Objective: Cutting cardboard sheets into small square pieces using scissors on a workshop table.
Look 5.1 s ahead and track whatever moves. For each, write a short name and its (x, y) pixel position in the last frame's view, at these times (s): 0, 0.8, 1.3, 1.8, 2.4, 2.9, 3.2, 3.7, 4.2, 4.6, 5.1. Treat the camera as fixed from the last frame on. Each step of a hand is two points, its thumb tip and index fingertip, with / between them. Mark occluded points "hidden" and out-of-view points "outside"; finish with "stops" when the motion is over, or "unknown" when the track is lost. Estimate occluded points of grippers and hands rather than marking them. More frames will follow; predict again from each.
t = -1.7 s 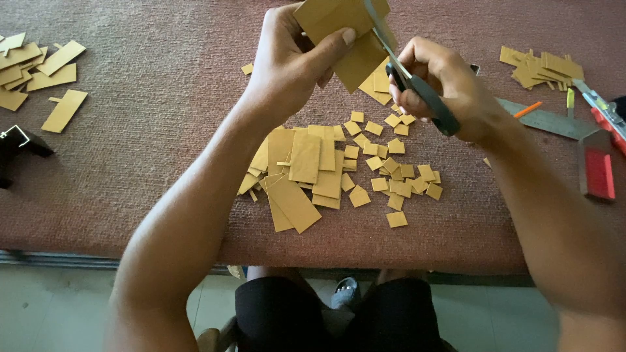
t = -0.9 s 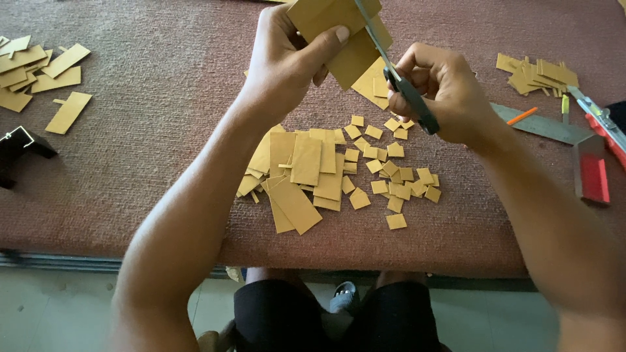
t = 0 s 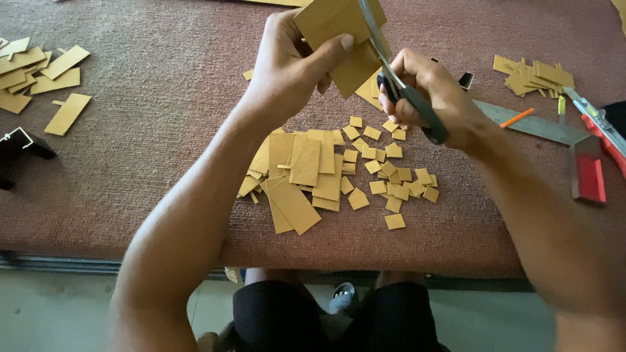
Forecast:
black-handled scissors: (393, 80) (391, 81) (389, 79) (386, 77) (388, 85) (456, 162) (490, 252) (461, 155) (400, 111) stops
tan cardboard piece: (344, 37) (347, 40) (342, 35) (341, 33) (330, 8) (359, 20) (412, 111) (395, 39) (366, 28) (362, 31) (365, 35)
left hand: (352, 36)/(347, 48) (355, 36)/(345, 47) (348, 31)/(342, 44) (348, 31)/(344, 40) outside/(276, 7) (330, 24)/outside (395, 83)/(388, 82) (397, 59)/(353, 39) (375, 57)/(362, 61) (376, 54)/(365, 55) (379, 57)/(372, 71)
right hand: (387, 109)/(393, 92) (384, 108)/(389, 93) (379, 107)/(393, 93) (377, 108)/(388, 93) (383, 112)/(389, 100) (452, 191)/(447, 177) (468, 301)/(463, 270) (452, 194)/(450, 171) (395, 139)/(393, 116) (397, 147)/(393, 121) (397, 145)/(396, 120)

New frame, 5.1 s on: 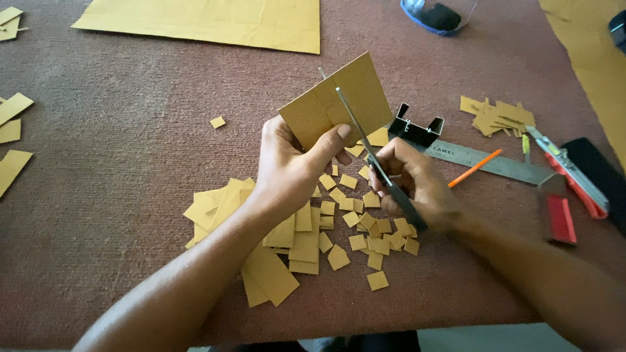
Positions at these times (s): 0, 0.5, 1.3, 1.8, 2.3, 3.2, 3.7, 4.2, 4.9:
black-handled scissors: (379, 168) (382, 168) (375, 163) (377, 169) (380, 169) (374, 168) (378, 177) (382, 169) (401, 146)
tan cardboard piece: (336, 104) (338, 107) (333, 103) (342, 110) (347, 116) (349, 119) (297, 81) (293, 75) (303, 118)
left hand: (352, 125)/(346, 138) (356, 130)/(354, 135) (348, 122)/(350, 137) (357, 133)/(356, 149) (359, 142)/(360, 150) (336, 119)/(346, 157) (287, 78)/(280, 85) (272, 70)/(270, 73) (289, 126)/(304, 89)
right hand: (375, 205)/(372, 173) (379, 206)/(370, 172) (370, 191)/(372, 177) (371, 206)/(372, 177) (369, 203)/(374, 177) (372, 208)/(372, 176) (373, 209)/(387, 181) (376, 197)/(410, 178) (403, 184)/(431, 164)

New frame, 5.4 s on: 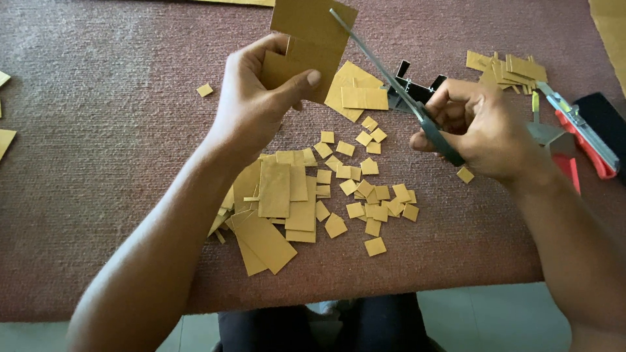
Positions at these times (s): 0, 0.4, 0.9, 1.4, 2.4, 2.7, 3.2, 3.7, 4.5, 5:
black-handled scissors: (413, 106) (407, 130) (400, 132) (398, 134) (389, 139) (396, 131) (392, 134) (390, 139) stops
tan cardboard piece: (307, 47) (338, 66) (344, 69) (347, 71) (350, 74) (356, 64) (361, 69) (371, 85) (374, 92) (373, 94)
left hand: (320, 74)/(306, 66) (341, 98)/(333, 96) (344, 110)/(348, 96) (347, 112)/(348, 106) (348, 115)/(353, 113) (342, 87)/(349, 100) (345, 91)/(345, 114) (356, 107)/(357, 117) (359, 115)/(352, 138) (359, 115)/(353, 132)
right hand: (409, 148)/(425, 125) (407, 164)/(409, 139) (398, 167)/(409, 144) (397, 168)/(408, 149) (388, 177)/(403, 156) (393, 167)/(407, 150) (387, 172)/(400, 152) (384, 171)/(396, 154) (380, 173)/(391, 149) (377, 170)/(385, 148)

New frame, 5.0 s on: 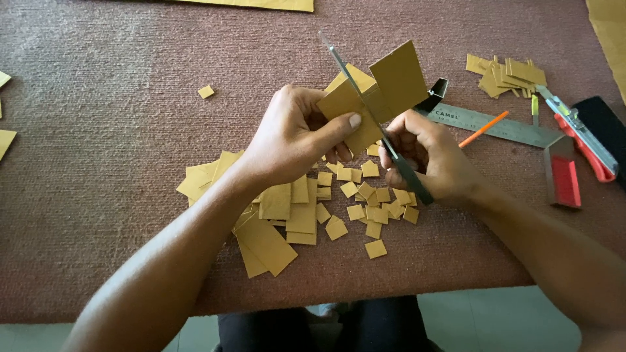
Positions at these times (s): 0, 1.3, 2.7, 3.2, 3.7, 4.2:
tan cardboard piece: (376, 98) (374, 96) (377, 98) (378, 96) (377, 105) (382, 109)
left hand: (362, 119)/(355, 136) (362, 119)/(357, 136) (361, 119)/(356, 142) (363, 118)/(354, 144) (368, 124)/(361, 146) (369, 128)/(360, 150)

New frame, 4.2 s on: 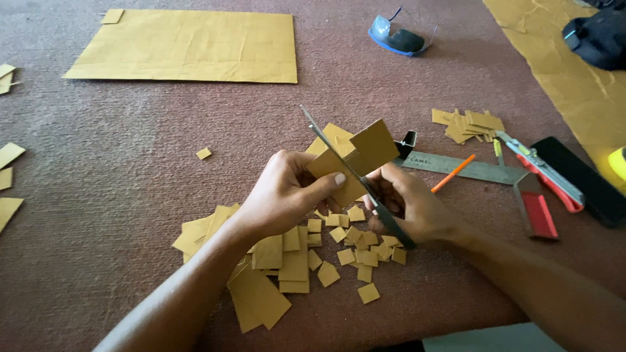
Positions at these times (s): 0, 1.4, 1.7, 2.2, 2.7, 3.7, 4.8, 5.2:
black-handled scissors: (370, 194) (367, 177) (369, 178) (393, 219) (393, 219) (393, 219) (380, 166) (379, 170)
tan cardboard piece: (354, 162) (322, 117) (276, 93) (351, 151) (380, 189) (377, 192) (265, 89) (272, 93)
left hand: (345, 179)/(339, 199) (308, 138)/(314, 141) (256, 102)/(263, 100) (331, 164)/(329, 157) (363, 203)/(365, 198) (364, 210)/(363, 208) (256, 110)/(248, 103) (260, 108)/(254, 94)
right hand: (360, 226)/(365, 195) (364, 209)/(371, 180) (387, 206)/(390, 176) (381, 183)/(378, 162) (369, 203)/(375, 196) (379, 208)/(383, 199) (397, 184)/(391, 162) (413, 179)/(384, 160)

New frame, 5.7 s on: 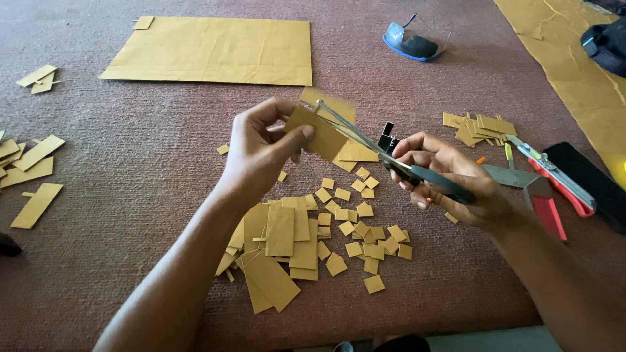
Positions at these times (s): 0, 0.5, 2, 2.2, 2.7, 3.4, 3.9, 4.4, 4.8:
black-handled scissors: (393, 162) (380, 171) (385, 161) (380, 165) (386, 161) (381, 153) (392, 136) (374, 165) (382, 143)
tan cardboard piece: (323, 123) (354, 159) (320, 106) (318, 114) (290, 102) (294, 91) (316, 68) (278, 143) (283, 117)
cardboard rectangle with a narrow tab: hidden hidden hidden hidden (260, 113) (197, 88) (280, 196) (285, 203) (285, 203)
left hand: (310, 131)/(306, 117) (343, 156)/(339, 160) (294, 113)/(296, 119) (291, 111)/(292, 115) (258, 92)/(256, 108) (179, 53)/(184, 68) (279, 127)/(279, 128) (276, 112)/(281, 106) (264, 109)/(260, 108)
right hand: (429, 182)/(394, 153) (399, 199)/(384, 155) (413, 185)/(387, 147) (396, 184)/(375, 157) (402, 177)/(382, 151) (399, 177)/(389, 151) (408, 162)/(399, 136) (395, 186)/(384, 157) (396, 178)/(402, 125)

